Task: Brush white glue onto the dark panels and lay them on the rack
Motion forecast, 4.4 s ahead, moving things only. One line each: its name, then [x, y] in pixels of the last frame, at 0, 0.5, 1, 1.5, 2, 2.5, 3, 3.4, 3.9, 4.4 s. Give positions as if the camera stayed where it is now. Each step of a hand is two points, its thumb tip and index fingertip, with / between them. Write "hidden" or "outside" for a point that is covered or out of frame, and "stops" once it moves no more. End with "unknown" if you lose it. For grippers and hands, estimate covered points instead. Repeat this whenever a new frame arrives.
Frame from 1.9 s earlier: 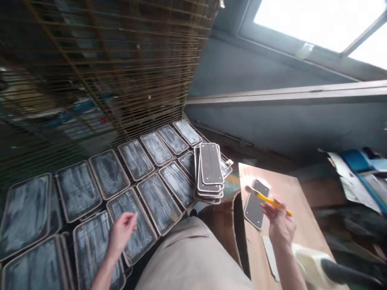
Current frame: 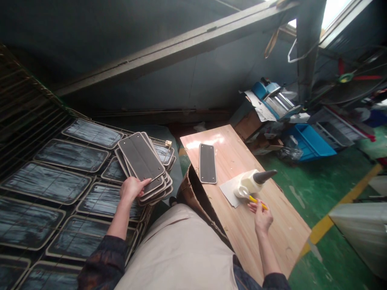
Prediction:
yellow-handled glue brush: [255, 201] [250, 204] [250, 204] [253, 203] [242, 205] [192, 158] [153, 152] [156, 150] [157, 153] [160, 149]
dark panel with beige border: [141, 157] [141, 157] [141, 156] [142, 156] [141, 157] [139, 156] [135, 156] stops
right hand: [258, 201]/[258, 201] [256, 208]/[256, 207] [255, 210]/[257, 210] [254, 205]/[255, 203] [244, 213]/[239, 208] [198, 172]/[195, 164] [162, 164]/[153, 158] [163, 163]/[155, 159] [163, 165]/[156, 160] [166, 162]/[159, 157]

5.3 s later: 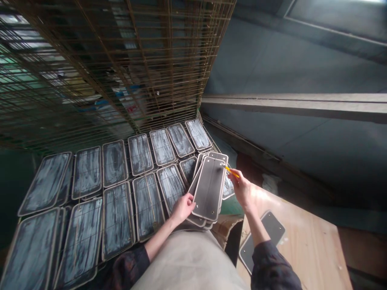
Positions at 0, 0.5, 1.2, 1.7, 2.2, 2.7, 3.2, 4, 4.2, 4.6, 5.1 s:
yellow-handled glue brush: [231, 172] [227, 174] [221, 212] [229, 172] [226, 167] [216, 166] [210, 188] [226, 172] [225, 164] [216, 191] [215, 200]
right hand: [232, 176]/[231, 172] [227, 178]/[225, 174] [226, 211]/[222, 210] [230, 175]/[228, 172] [227, 168]/[225, 166] [218, 167]/[215, 166] [213, 192]/[209, 189] [229, 174]/[227, 172] [226, 166]/[224, 164] [221, 194]/[217, 193] [221, 205]/[217, 202]

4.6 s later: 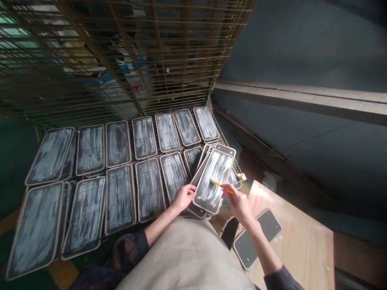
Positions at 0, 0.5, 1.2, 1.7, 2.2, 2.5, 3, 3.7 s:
yellow-handled glue brush: [222, 187] [220, 195] [214, 213] [230, 211] [241, 173] [230, 180] [220, 209] [253, 196]
left hand: [196, 194]/[197, 191] [195, 195]/[197, 191] [196, 195]/[197, 191] [196, 196]/[197, 191] [194, 195]/[199, 191] [194, 196]/[198, 190] [197, 196]/[197, 191] [204, 195]/[205, 189]
right hand: [227, 191]/[223, 188] [225, 202]/[221, 197] [220, 218]/[216, 214] [237, 216]/[234, 211] [243, 176]/[242, 173] [233, 184]/[230, 181] [227, 211]/[221, 208] [251, 207]/[249, 197]

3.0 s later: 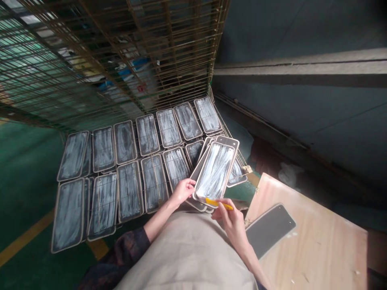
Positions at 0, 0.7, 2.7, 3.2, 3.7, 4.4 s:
yellow-handled glue brush: [216, 203] [254, 190] hidden [227, 188] [224, 171] [218, 177]
dark panel with beige border: [215, 173] [217, 170] [99, 147] stops
left hand: [196, 190]/[197, 185] [200, 189]/[203, 183] [79, 165]/[79, 161] [123, 177]/[123, 174] [185, 193]/[181, 196] [188, 195]/[185, 198]
right hand: [222, 206]/[218, 203] [252, 202]/[250, 192] unknown

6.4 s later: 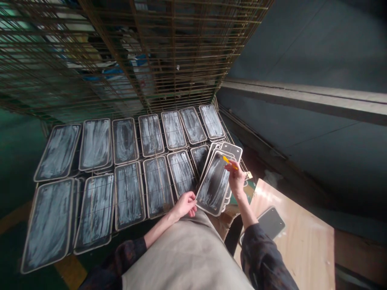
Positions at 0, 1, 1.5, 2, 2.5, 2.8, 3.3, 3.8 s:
yellow-handled glue brush: [230, 163] [228, 173] [230, 170] [224, 210] [231, 194] [225, 219] [236, 217] [236, 212]
right hand: [232, 166]/[229, 163] [230, 179]/[226, 175] [232, 177]/[228, 172] [231, 211]/[226, 208] [235, 202]/[232, 195] [230, 227]/[226, 220] [242, 220]/[239, 216] [241, 214]/[237, 211]

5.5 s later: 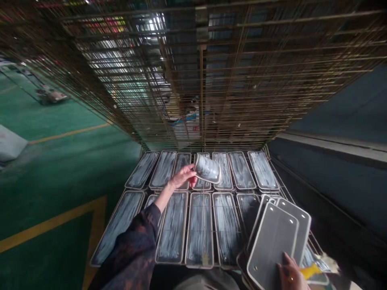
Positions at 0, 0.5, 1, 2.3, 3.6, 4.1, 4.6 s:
dark panel with beige border: [207, 168] [181, 178] stops
dark panel with beige border: hidden hidden [271, 250] [276, 251] [279, 253] stops
left hand: [196, 174]/[197, 173] [176, 183]/[174, 184] [178, 190]/[176, 193] [257, 280]/[247, 272] [261, 284]/[250, 275] stops

